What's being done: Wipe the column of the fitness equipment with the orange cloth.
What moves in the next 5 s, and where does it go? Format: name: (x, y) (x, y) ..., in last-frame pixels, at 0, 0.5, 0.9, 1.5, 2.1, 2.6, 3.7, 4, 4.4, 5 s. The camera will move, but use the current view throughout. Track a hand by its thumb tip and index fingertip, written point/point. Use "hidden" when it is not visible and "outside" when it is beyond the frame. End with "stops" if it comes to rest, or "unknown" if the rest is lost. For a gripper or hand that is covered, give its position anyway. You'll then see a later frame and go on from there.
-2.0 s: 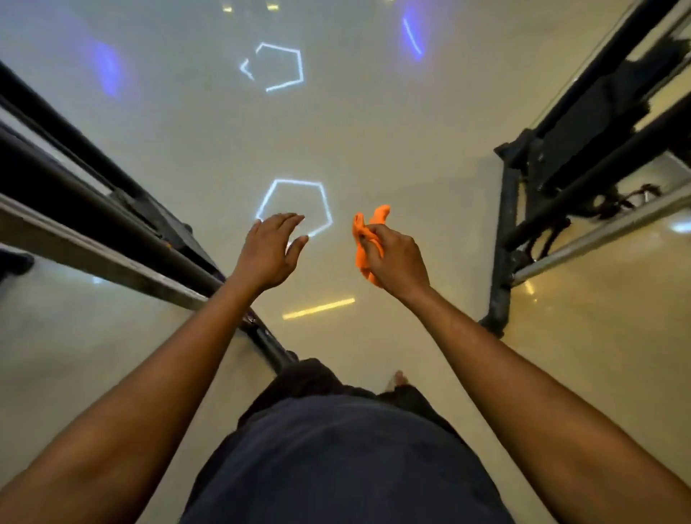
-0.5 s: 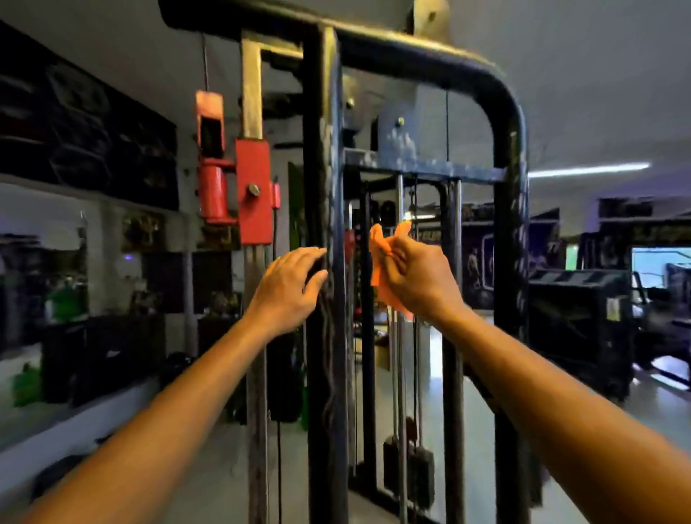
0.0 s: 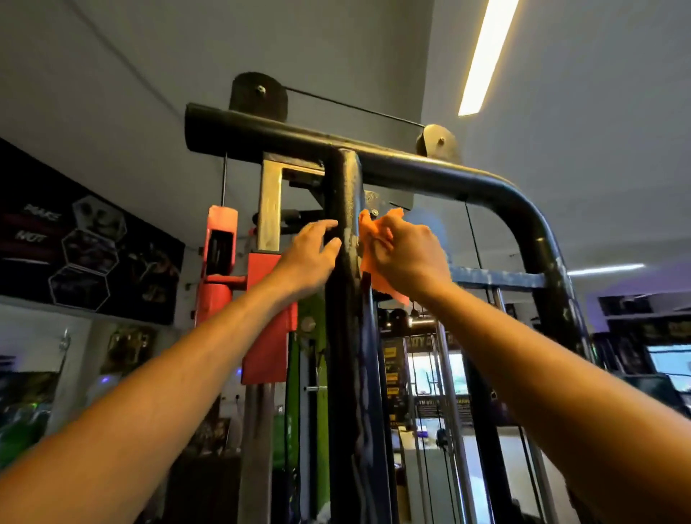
orange cloth: (376, 255) (373, 233) (378, 247) (368, 224) (364, 225) (362, 250) (367, 315) (367, 325) (373, 326) (364, 315)
left hand: (337, 240)/(334, 223) (327, 209)/(332, 211) (325, 208)/(329, 209) (313, 171)/(328, 200) (290, 157)/(322, 200) (324, 193)/(337, 204) (338, 247)/(337, 237) (343, 260)/(350, 259) (335, 257)/(344, 254) (327, 255)/(327, 250)
right hand: (373, 230)/(380, 230) (339, 235)/(358, 204) (349, 238)/(370, 207) (337, 212)/(351, 182) (328, 222)/(343, 187) (335, 247)/(348, 212) (345, 317)/(359, 278) (348, 320)/(368, 285) (351, 319)/(371, 285) (348, 309)/(370, 278)

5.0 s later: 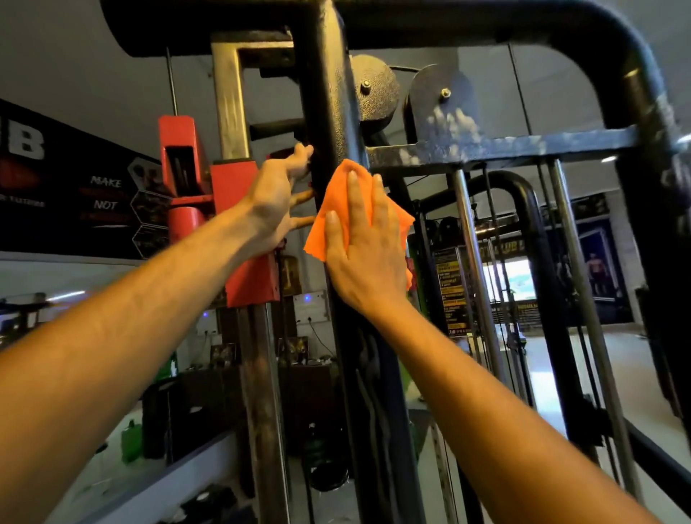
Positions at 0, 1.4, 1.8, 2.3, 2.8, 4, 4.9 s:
orange cloth: (357, 219) (367, 337) (363, 314) (365, 351) (376, 401) outside outside
left hand: (301, 151)/(309, 148) (330, 236)/(321, 211) (321, 249)/(324, 229) (342, 298)/(336, 273) (343, 312)/(339, 295) (354, 406)/(345, 382) (367, 513)/(358, 486)
right hand: (333, 214)/(359, 171) (342, 341)/(363, 290) (339, 313)/(360, 263) (347, 356)/(372, 307) (356, 409)/(379, 359) outside/(405, 509) outside

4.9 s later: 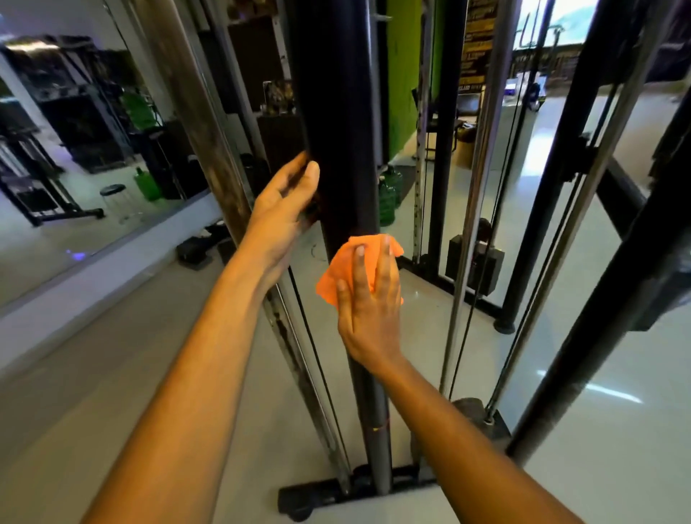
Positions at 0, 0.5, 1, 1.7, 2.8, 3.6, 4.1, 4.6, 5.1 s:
orange cloth: (360, 269) (354, 285) (356, 309) (359, 313) (365, 363) (366, 334) (369, 355) (368, 376) (370, 418)
left hand: (317, 172)/(312, 157) (322, 210)/(319, 192) (322, 228)/(321, 207) (332, 251)/(327, 229) (337, 279)/(332, 261) (347, 293)/(334, 280) (349, 328)/(342, 312) (348, 349)/(347, 334) (350, 381)/(352, 364)
right hand: (341, 281)/(366, 241) (339, 290)/(370, 258) (343, 315)/(369, 288) (351, 318)/(383, 289) (357, 367)/(386, 340) (360, 342)/(388, 311) (358, 362)/(392, 332) (359, 388)/(379, 361) (363, 421)/(378, 404)

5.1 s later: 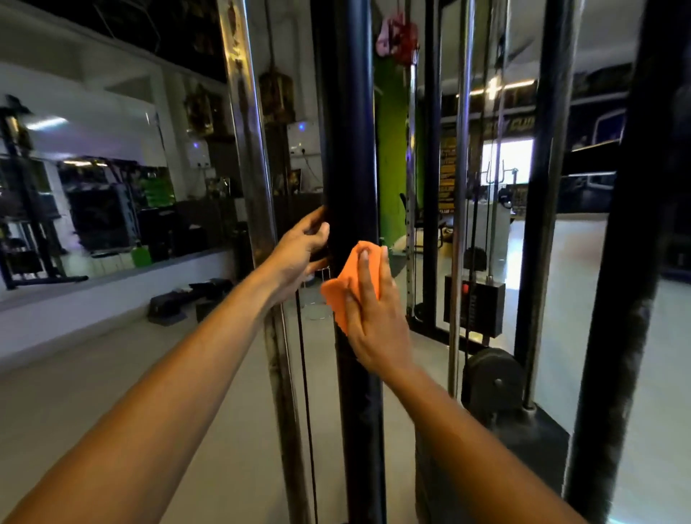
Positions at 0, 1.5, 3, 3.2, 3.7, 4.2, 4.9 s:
orange cloth: (354, 283) (357, 311) (364, 427) (365, 423) (365, 448) (363, 459) (365, 455)
left hand: (328, 229)/(333, 208) (325, 253)/(329, 230) (348, 365)/(341, 343) (348, 382)/(340, 363) (346, 411)/(343, 392) (334, 410)/(342, 396) (349, 432)/(345, 410)
right hand: (344, 295)/(367, 251) (347, 319)/(370, 276) (357, 432)/(384, 397) (358, 429)/(386, 395) (357, 452)/(385, 421) (352, 465)/(382, 431) (355, 461)/(388, 430)

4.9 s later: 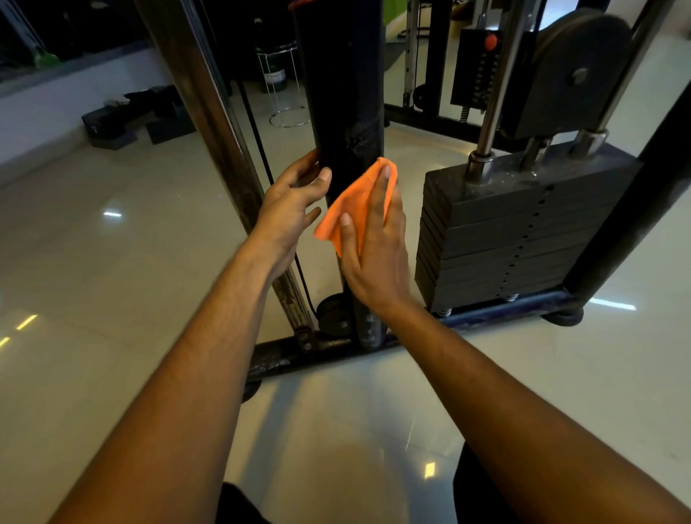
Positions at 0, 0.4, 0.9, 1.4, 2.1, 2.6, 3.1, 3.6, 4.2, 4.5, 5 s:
orange cloth: (357, 205) (364, 236) (366, 236) (365, 245) (371, 286) (371, 301) (370, 308) (372, 324) (375, 332) stops
left hand: (332, 173)/(324, 152) (342, 190)/(328, 171) (338, 195)/(334, 185) (339, 206)/(342, 206) (337, 238)/(345, 234) (350, 286)/(348, 271) (344, 280)/(352, 274) (349, 301)/(343, 277) (354, 319)/(337, 287) stops
right hand: (344, 215)/(390, 169) (347, 239)/(392, 200) (352, 244)/(394, 204) (350, 252)/(395, 210) (361, 295)/(389, 248) (360, 304)/(390, 270) (361, 313)/(391, 280) (364, 329)/(389, 296) (367, 335)/(390, 307) (365, 347)/(393, 312) (364, 345)/(392, 312)

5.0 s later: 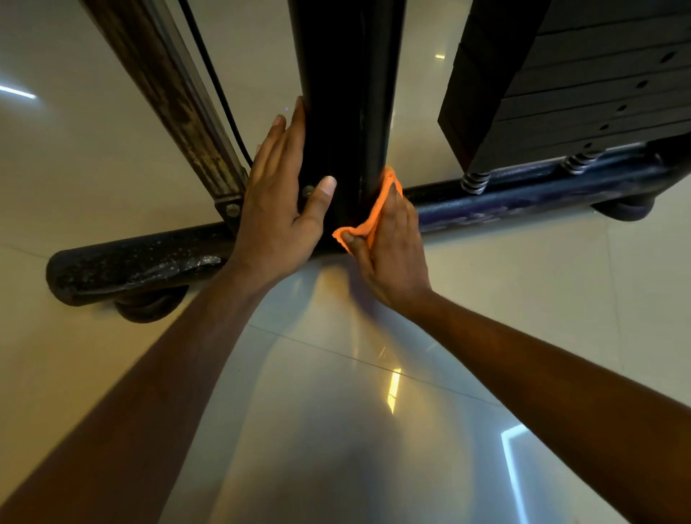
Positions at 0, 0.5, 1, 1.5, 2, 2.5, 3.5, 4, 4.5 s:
orange cloth: (371, 215) (375, 212) (348, 249) (302, 245) (292, 239) (295, 235) (199, 257) (190, 256) (154, 263)
left hand: (327, 175)/(291, 109) (336, 181)/(299, 103) (255, 263)/(257, 224) (233, 260)/(229, 234) (218, 261)/(220, 228) (210, 262)/(208, 226) (95, 289)/(54, 257) (36, 291)/(57, 267) outside/(57, 271)
right hand: (344, 233)/(393, 179) (353, 221)/(390, 165) (336, 276)/(335, 217) (264, 280)/(280, 231) (260, 245)/(285, 208) (269, 257)/(282, 216) (185, 290)/(171, 234) (172, 277)/(156, 234) (145, 285)/(118, 238)

